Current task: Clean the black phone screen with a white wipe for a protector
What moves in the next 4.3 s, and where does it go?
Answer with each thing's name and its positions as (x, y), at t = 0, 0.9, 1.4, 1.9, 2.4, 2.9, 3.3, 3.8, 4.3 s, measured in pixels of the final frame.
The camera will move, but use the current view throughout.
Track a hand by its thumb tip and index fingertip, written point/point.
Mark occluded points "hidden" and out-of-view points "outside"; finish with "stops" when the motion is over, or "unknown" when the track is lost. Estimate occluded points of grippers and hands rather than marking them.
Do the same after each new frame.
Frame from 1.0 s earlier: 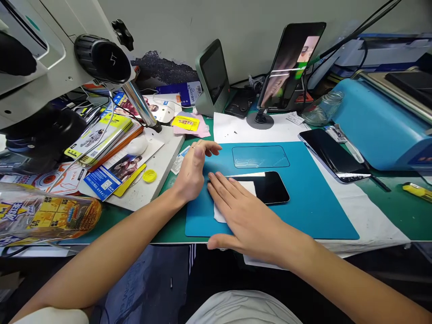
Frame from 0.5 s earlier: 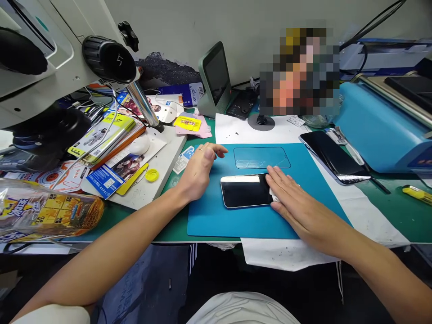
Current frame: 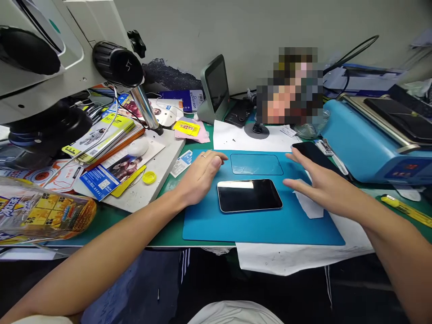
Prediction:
clear black-edged screen protector: (257, 165) (257, 165) (237, 163) (225, 178) (249, 192) stops
left hand: (219, 155)/(229, 161) (234, 174)/(228, 158) (242, 190)/(237, 147) (248, 214)/(238, 159) (236, 211)/(232, 181) (233, 216)/(232, 185) (233, 216)/(232, 185) (234, 216)/(232, 186) (236, 217)/(231, 186)
right hand: (285, 179)/(289, 146) (273, 156)/(266, 149) (259, 165)/(244, 138) (241, 203)/(239, 172) (273, 205)/(259, 184) stops

